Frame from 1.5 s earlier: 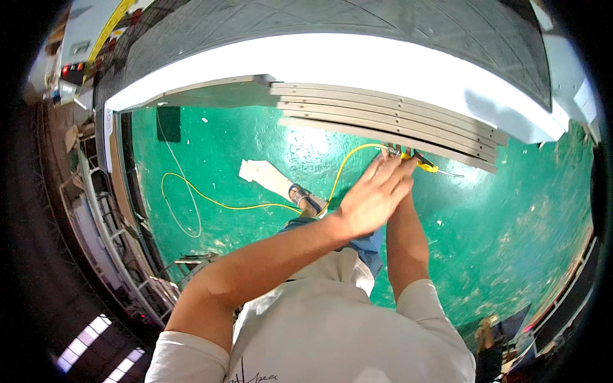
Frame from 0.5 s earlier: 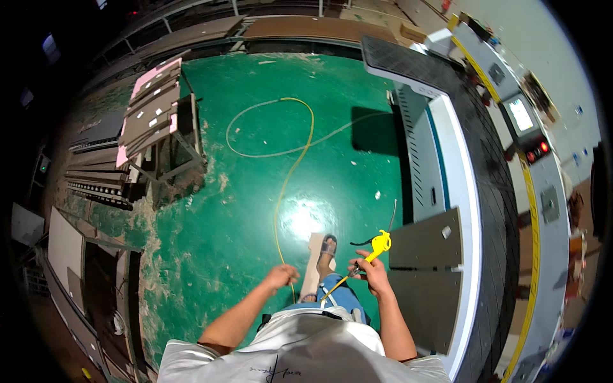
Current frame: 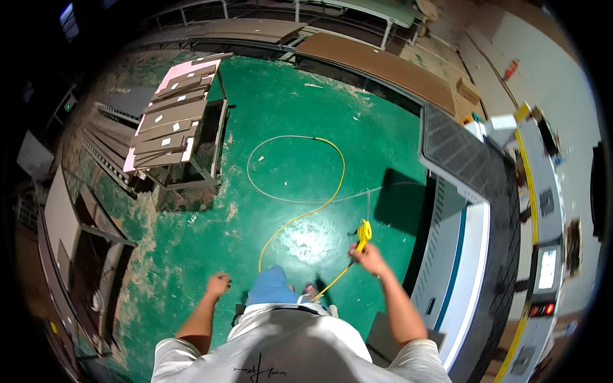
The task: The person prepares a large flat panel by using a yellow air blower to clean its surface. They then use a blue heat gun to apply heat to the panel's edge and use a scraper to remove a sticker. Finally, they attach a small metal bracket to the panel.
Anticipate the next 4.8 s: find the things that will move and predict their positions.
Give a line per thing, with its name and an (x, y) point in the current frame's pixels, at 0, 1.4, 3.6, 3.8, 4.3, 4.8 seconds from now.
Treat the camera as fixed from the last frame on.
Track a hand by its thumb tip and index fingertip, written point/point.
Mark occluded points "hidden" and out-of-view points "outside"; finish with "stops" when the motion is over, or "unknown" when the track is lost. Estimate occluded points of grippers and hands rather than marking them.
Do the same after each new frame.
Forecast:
yellow air blow gun with hose: (364, 233) (361, 23) (221, 24) (211, 25) (208, 36) (206, 44)
left hand: (228, 279)/(229, 280) (248, 112)/(249, 116) (199, 43)/(198, 46) (190, 40)/(189, 43) (185, 44)/(186, 46) (183, 45)/(182, 47)
right hand: (352, 251)/(353, 249) (363, 26)/(360, 20) (220, 25)/(219, 27) (209, 25)/(210, 28) (205, 36)/(205, 38) (204, 45)/(205, 46)

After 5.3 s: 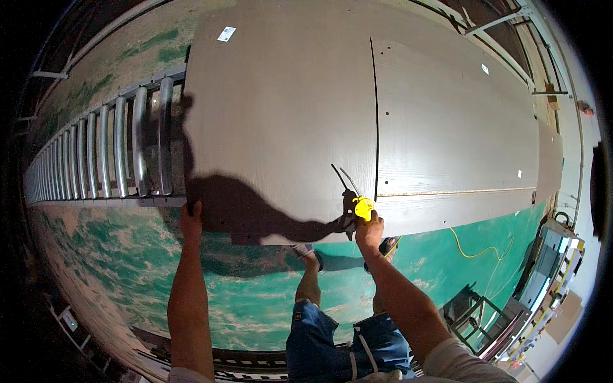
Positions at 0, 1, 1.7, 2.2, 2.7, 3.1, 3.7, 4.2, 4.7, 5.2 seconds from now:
yellow air blow gun with hose: (363, 208) (384, 230) (488, 278) (522, 294) (528, 305) (539, 294) (544, 292) stops
large grey-brown wood panel: (283, 120) (289, 171) (526, 222) (560, 224) (557, 262) (561, 259) (560, 269) (559, 269) (557, 272) (558, 275)
left hand: (200, 201)/(193, 202) (184, 246)/(192, 251) outside/(277, 374) (584, 195)/(570, 184) (574, 215)/(567, 209) (575, 222)/(570, 216) (570, 236)/(568, 229) (567, 243)/(566, 236) (562, 250)/(561, 246) (560, 257)/(562, 253)
right hand: (360, 215)/(369, 215) (376, 244)/(369, 248) (485, 290)/(474, 288) (522, 298)/(515, 294) (530, 302)/(525, 303) (540, 293)/(537, 293) (544, 289)/(542, 289) stops

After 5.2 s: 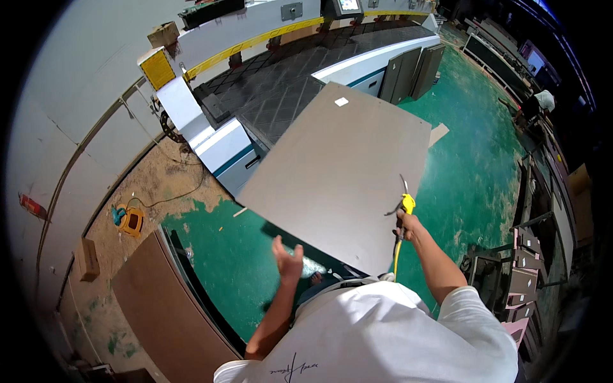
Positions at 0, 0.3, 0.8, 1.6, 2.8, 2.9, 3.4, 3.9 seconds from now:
yellow air blow gun with hose: (408, 203) (356, 197) (416, 162) (314, 175) (319, 110) (344, 98) (401, 135) (441, 134)
large grey-brown wood panel: (343, 174) (317, 151) (310, 146) (312, 142) (318, 164) (318, 162) (318, 143) (323, 141)
left hand: (299, 246)/(279, 236) (311, 237)/(306, 239) (281, 225)/(282, 228) (278, 212)/(262, 218) (265, 115)/(254, 110) (273, 114)/(264, 107) (342, 139)/(333, 127) (398, 137)/(388, 125)
right hand: (397, 210)/(397, 216) (354, 211)/(356, 213) (428, 164)/(408, 167) (322, 169)/(337, 175) (329, 101)/(325, 111) (345, 107)/(341, 114) (410, 137)/(403, 141) (447, 136)/(440, 140)

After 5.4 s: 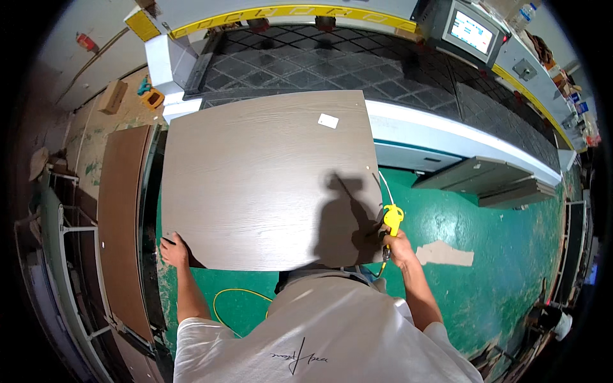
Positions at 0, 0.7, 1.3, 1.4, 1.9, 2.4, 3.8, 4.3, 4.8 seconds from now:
yellow air blow gun with hose: (393, 216) (351, 238) (247, 186) (219, 225) (224, 286) (189, 269) (211, 286) (229, 318) (235, 323)
large grey-brown wood panel: (271, 180) (284, 151) (280, 148) (280, 148) (280, 148) (280, 154) (273, 159) stops
small metal scraper blade: hidden hidden hidden outside outside (299, 33) (292, 66) (177, 122) (199, 273)
left hand: (174, 234)/(160, 238) (218, 218)/(199, 212) (271, 226)/(269, 208) (239, 220)/(246, 215) (234, 287)/(225, 280) (197, 258)/(203, 259) (216, 277)/(226, 277) (233, 303)/(239, 303) (241, 312)/(244, 310)
right hand: (384, 242)/(378, 229) (357, 250)/(359, 251) (259, 209)/(260, 201) (268, 196)/(260, 186) outside (303, 29)/(306, 32) (303, 68)/(308, 68) (188, 119)/(191, 117) (227, 274)/(227, 273)

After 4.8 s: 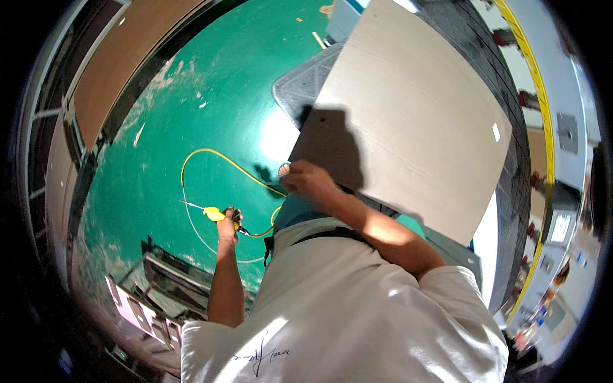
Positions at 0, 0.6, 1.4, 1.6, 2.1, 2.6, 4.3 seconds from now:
yellow air blow gun with hose: (214, 214) (222, 157) (229, 167) (221, 171) (219, 170) (228, 162) (384, 129)
large grey-brown wood panel: (407, 124) (404, 138) (419, 137) (414, 135) (413, 134) (421, 139) (465, 137)
small metal scraper blade: (285, 172) (359, 187) (492, 214) (513, 152) (513, 135) (477, 249) (488, 101)
left hand: (230, 207)/(232, 207) (249, 161)/(248, 154) (257, 170)/(240, 167) (249, 171)/(233, 172) (249, 171)/(233, 174) (256, 161)/(242, 161) (396, 160)/(388, 139)
right hand: (291, 183)/(292, 181) (340, 184)/(344, 182) (475, 219)/(476, 216) (502, 151)/(503, 151) (507, 135)/(507, 134) (464, 250)/(464, 250) (476, 94)/(474, 94)

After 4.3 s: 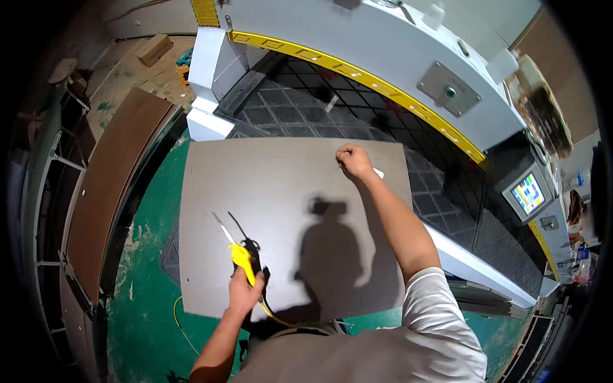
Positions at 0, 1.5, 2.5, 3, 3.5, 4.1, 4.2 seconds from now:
yellow air blow gun with hose: (241, 258) (237, 261) (216, 179) (417, 181) (440, 316) (205, 266) (234, 301)
large grey-brown wood panel: (292, 228) (292, 228) (284, 232) (286, 238) (295, 240) (295, 269) (301, 272)
small metal scraper blade: (341, 156) (476, 66) hidden hidden hidden hidden hidden
left hand: (263, 276)/(252, 262) (257, 275)/(250, 282) (186, 287)/(194, 292) (190, 288)/(198, 293) (189, 291)/(199, 293) (203, 327)/(202, 328) (217, 328)/(200, 323)
right hand: (340, 153)/(339, 154) (484, 82)/(485, 72) (215, 197)/(219, 192) (407, 180)/(404, 190) (438, 322)/(434, 321) (210, 282)/(211, 270) (240, 315)/(237, 302)

